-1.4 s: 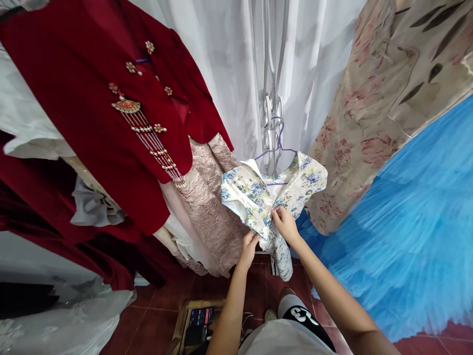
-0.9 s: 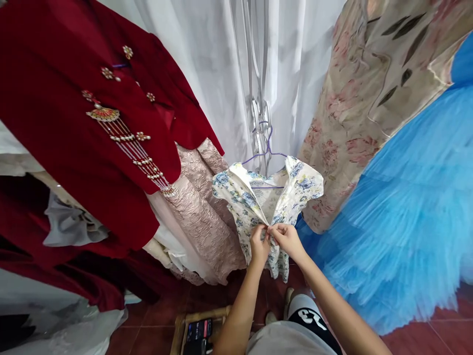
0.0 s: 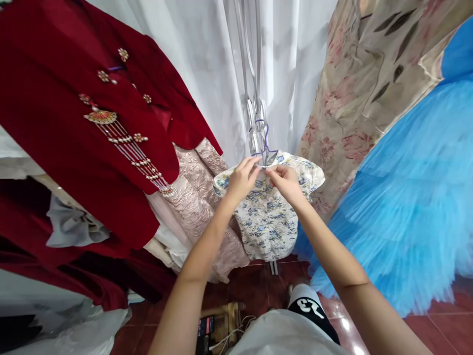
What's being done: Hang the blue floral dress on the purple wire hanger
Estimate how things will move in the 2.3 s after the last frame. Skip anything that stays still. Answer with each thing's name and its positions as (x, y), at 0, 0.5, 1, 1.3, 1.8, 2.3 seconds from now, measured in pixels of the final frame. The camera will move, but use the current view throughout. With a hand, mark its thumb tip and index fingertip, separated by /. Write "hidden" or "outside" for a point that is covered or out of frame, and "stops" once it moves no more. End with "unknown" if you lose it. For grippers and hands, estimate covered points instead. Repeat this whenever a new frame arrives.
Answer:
blue floral dress: (268, 205) (264, 202) (259, 202) (254, 246) (285, 245) (276, 229)
left hand: (259, 170)/(262, 167) (255, 154)/(257, 160) (194, 180)/(198, 186) (241, 210)/(243, 213) (267, 242)/(267, 243) (241, 210)/(246, 207)
right hand: (266, 170)/(267, 176) (260, 177)/(262, 183) (255, 216)/(257, 219) (256, 238)/(256, 228) (318, 208)/(314, 211) (285, 179)/(276, 179)

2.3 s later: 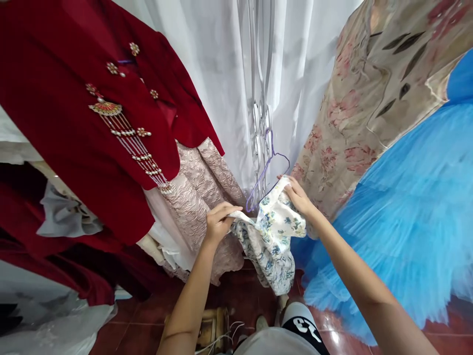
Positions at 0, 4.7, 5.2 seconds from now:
blue floral dress: (272, 235) (252, 218) (255, 211)
right hand: (285, 185)/(276, 185) (261, 227)/(266, 235) (259, 172)/(260, 183)

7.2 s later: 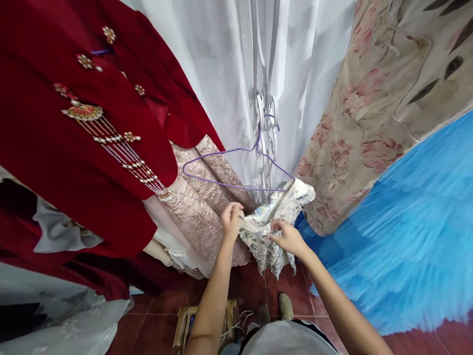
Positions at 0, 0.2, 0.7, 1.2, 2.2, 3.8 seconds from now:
blue floral dress: (273, 225) (281, 242) (292, 270) (325, 246) (264, 205) (274, 211)
purple wire hanger: (248, 166) (248, 166) (248, 166) (248, 166) (248, 166) (252, 156)
left hand: (239, 205)/(242, 209) (281, 223)/(284, 225) (299, 256)/(294, 254) (303, 247)/(295, 250) (206, 187)/(207, 172) (221, 169)/(223, 172)
right hand: (267, 237)/(270, 229) (267, 251)/(268, 238) (307, 234)/(304, 244) (336, 172)/(333, 178) (289, 175)/(286, 180) (314, 160)/(312, 165)

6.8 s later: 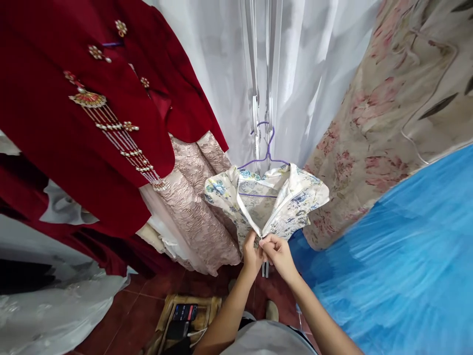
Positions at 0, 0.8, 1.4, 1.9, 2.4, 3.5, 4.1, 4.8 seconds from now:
blue floral dress: (265, 209) (254, 207) (242, 196) (257, 225) (285, 276) (268, 206) (261, 210) (275, 249)
purple wire hanger: (266, 170) (266, 170) (266, 170) (266, 170) (266, 170) (266, 170) (261, 166) (260, 200)
left hand: (264, 240)/(264, 239) (246, 189)/(250, 180) (197, 154)/(199, 158) (224, 205)/(227, 208) (284, 258)/(283, 256) (209, 183)/(213, 171) (230, 164)/(239, 153) (253, 189)/(254, 194)
right hand: (259, 240)/(264, 252) (259, 176)/(259, 186) (245, 210)/(247, 220) (256, 233)/(260, 228) (305, 243)/(306, 254) (290, 176)/(296, 189) (304, 193)/(305, 198) (364, 338)/(319, 290)

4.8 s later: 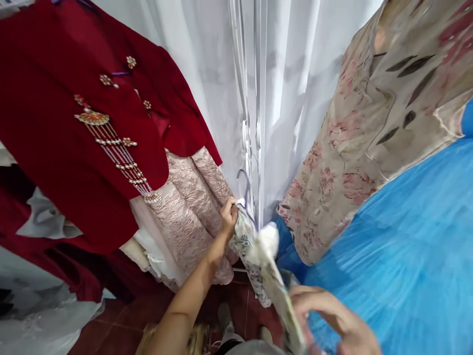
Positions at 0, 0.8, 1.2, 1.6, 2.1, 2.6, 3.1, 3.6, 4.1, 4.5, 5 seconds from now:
blue floral dress: (262, 261) (253, 240) (250, 234) (248, 227) (254, 222) (253, 225) (257, 211) (243, 223) (262, 225) (268, 257) (285, 268)
purple wire hanger: (248, 212) (247, 188) (247, 179) stops
right hand: (343, 348)/(304, 302) (280, 295)/(267, 293) (266, 255)/(264, 248) (251, 243)/(256, 253) (251, 213)/(253, 226) (249, 186)/(251, 198) (247, 201)/(249, 210) (243, 236)/(246, 238) (237, 257)/(233, 249) (251, 280)/(260, 278) (328, 222)/(337, 228)

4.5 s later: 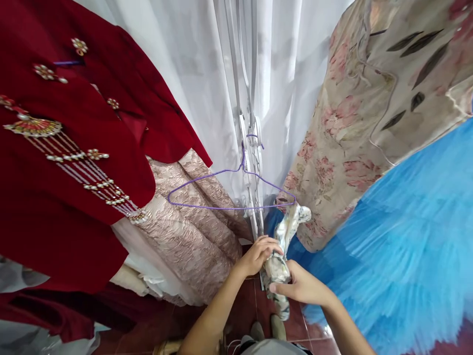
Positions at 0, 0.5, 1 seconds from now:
blue floral dress: (282, 258) (302, 267) (288, 234)
left hand: (273, 249)/(284, 258) (262, 266)/(258, 272) (237, 251)/(241, 254)
right hand: (270, 287)/(277, 281) (338, 212)/(346, 217) unknown

